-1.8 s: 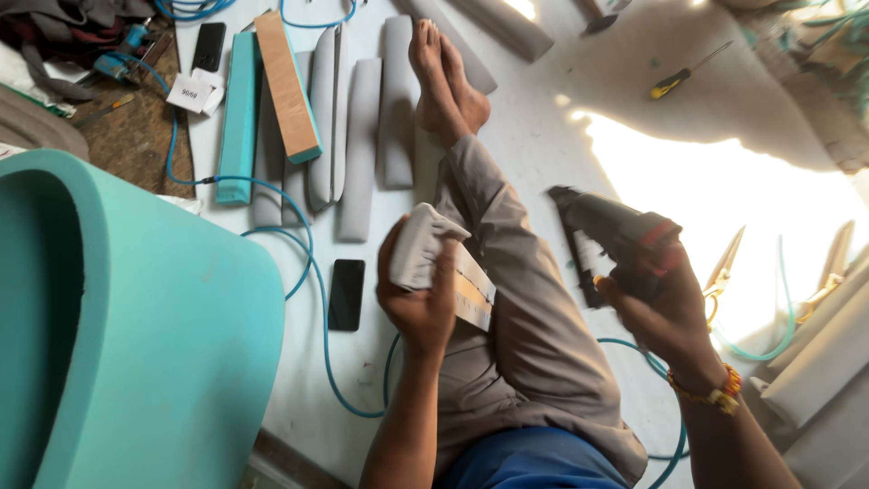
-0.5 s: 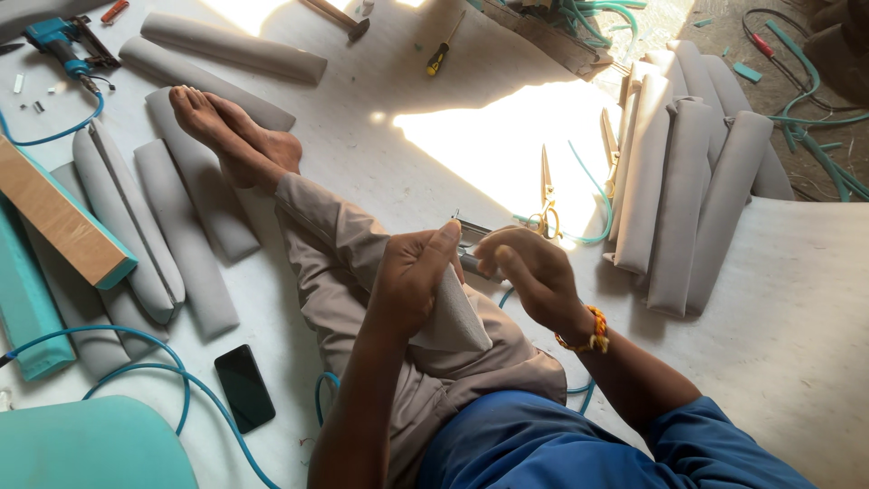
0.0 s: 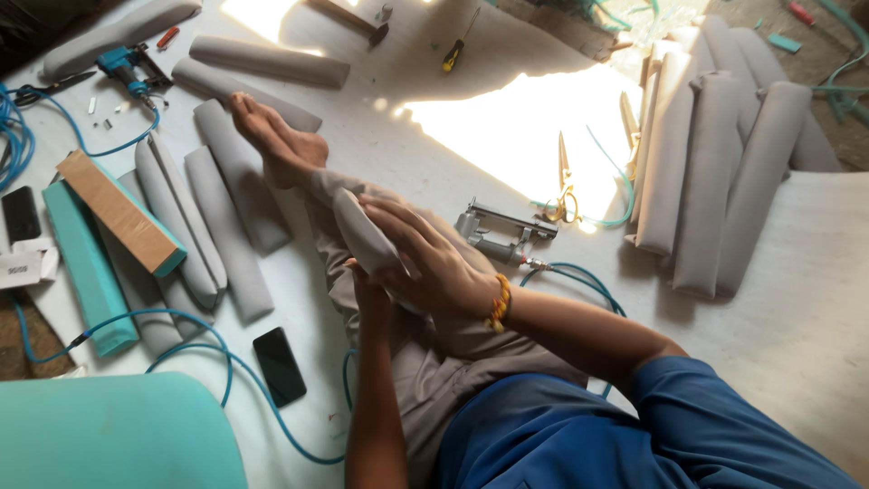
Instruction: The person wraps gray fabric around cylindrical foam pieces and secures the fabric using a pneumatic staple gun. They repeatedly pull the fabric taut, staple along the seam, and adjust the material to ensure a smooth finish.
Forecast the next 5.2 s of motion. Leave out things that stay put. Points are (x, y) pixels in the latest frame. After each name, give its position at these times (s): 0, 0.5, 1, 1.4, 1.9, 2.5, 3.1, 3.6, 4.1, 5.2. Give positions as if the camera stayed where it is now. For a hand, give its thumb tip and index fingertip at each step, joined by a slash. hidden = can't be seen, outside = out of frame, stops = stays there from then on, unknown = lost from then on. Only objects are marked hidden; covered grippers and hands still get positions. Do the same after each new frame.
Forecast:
gray fabric-covered padded strip: (369, 242) (371, 190) (405, 230) (387, 243) (416, 254) (401, 248) (410, 248) (397, 257) (409, 254) (383, 283)
left hand: (366, 249)/(382, 242) (383, 214)/(375, 208) (365, 198)/(392, 184) (327, 218)/(358, 204) (359, 234)/(384, 216) (355, 250)/(393, 222) (382, 252)/(416, 229) (350, 282)/(395, 240) (362, 290)/(426, 239) (358, 248)/(339, 239)
right hand: (382, 269)/(380, 209) (397, 158)/(380, 175) (404, 156)/(385, 164) (388, 266)/(408, 202) (333, 193)/(369, 112) (358, 299)/(334, 242) (389, 171)/(379, 115) (402, 262)/(369, 231) (377, 174)/(344, 163) (449, 386)/(430, 312)

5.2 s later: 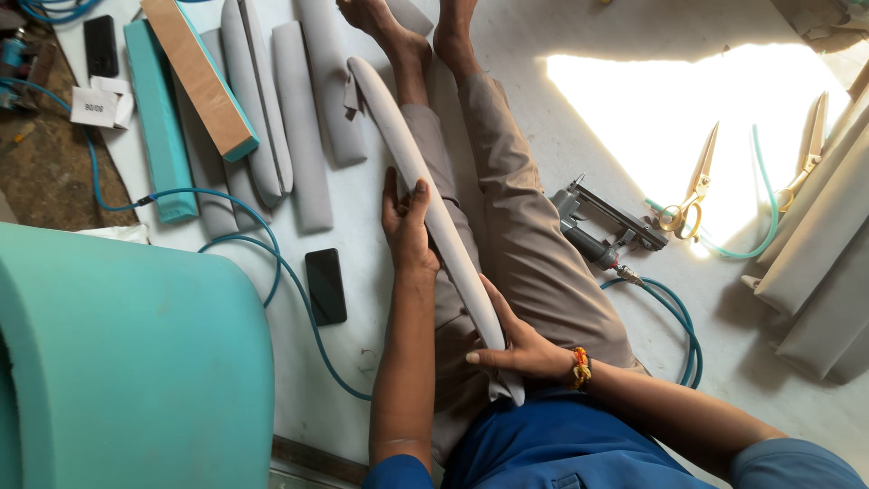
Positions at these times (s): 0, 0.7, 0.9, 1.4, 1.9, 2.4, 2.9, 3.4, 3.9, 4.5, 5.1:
gray fabric-covered padded strip: (437, 228) (431, 243) (417, 211) (433, 182) (459, 210) (500, 176) (441, 146) (447, 170) (462, 159) (439, 77) (420, 126)
left hand: (422, 183)/(401, 164) (394, 219)/(421, 196) (386, 231)/(426, 207) (477, 246)/(497, 243) (477, 250)/(520, 247) (538, 372)/(487, 240) (461, 248)/(426, 210) (462, 239)/(435, 199) (476, 271)/(470, 227) (457, 197)/(463, 189) (454, 203)/(459, 189)
right hand: (475, 357)/(477, 274) (537, 329)/(477, 330) (511, 342)/(483, 293) (518, 309)/(508, 258) (587, 339)/(572, 276) (556, 376)/(548, 269) (475, 221)/(461, 200) (463, 212)/(462, 208) (469, 191)/(470, 211) (449, 159)/(455, 167) (442, 195)/(460, 205)

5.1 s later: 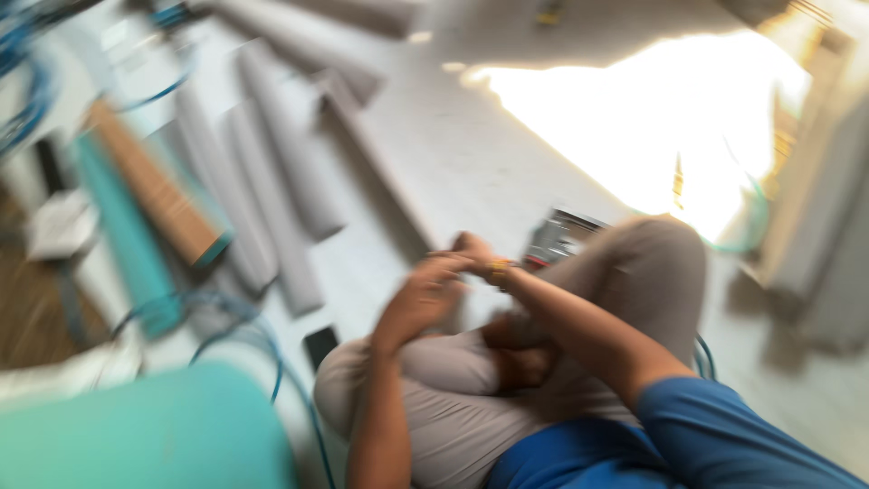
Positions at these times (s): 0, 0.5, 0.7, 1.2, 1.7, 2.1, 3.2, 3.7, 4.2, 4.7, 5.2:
gray fabric-covered padded strip: (387, 177) (411, 187) (536, 100) (798, 183) (802, 216) stops
left hand: (455, 287)/(455, 266) (328, 262)/(332, 267) (342, 272)/(336, 263) (403, 306)/(387, 284) (460, 305)/(439, 280) (474, 295)/(455, 270) (469, 304)/(446, 287) (469, 297)/(447, 287) (470, 295)/(448, 283) stops
right hand: (431, 255)/(450, 257) (455, 262)/(444, 234) (634, 216)/(620, 175) (751, 262)/(807, 233) (667, 181)/(687, 157) (495, 288)/(512, 275) (489, 293)/(490, 280) (485, 296)/(483, 285) (491, 300)/(488, 285) (494, 299)/(492, 282) (495, 297)/(494, 280)

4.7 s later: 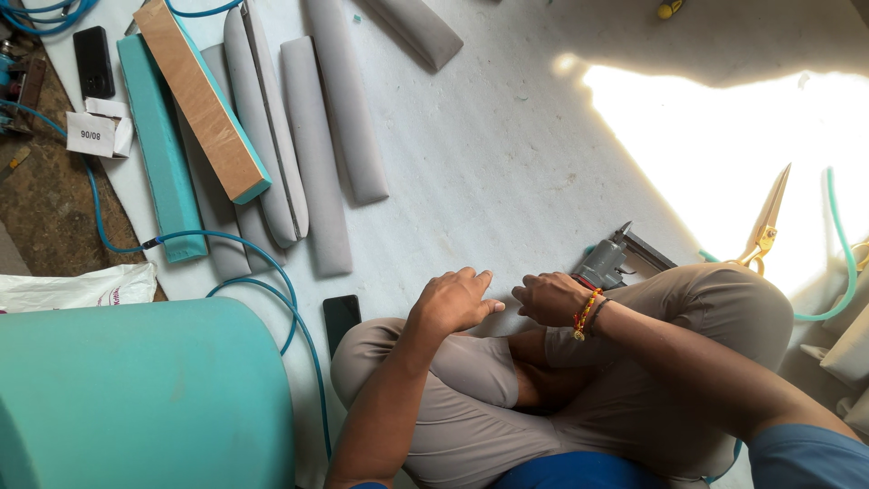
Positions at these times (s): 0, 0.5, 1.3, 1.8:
left hand: (503, 306)/(485, 280) (500, 304)/(483, 279) (500, 304)/(479, 285) (524, 298)/(523, 262)

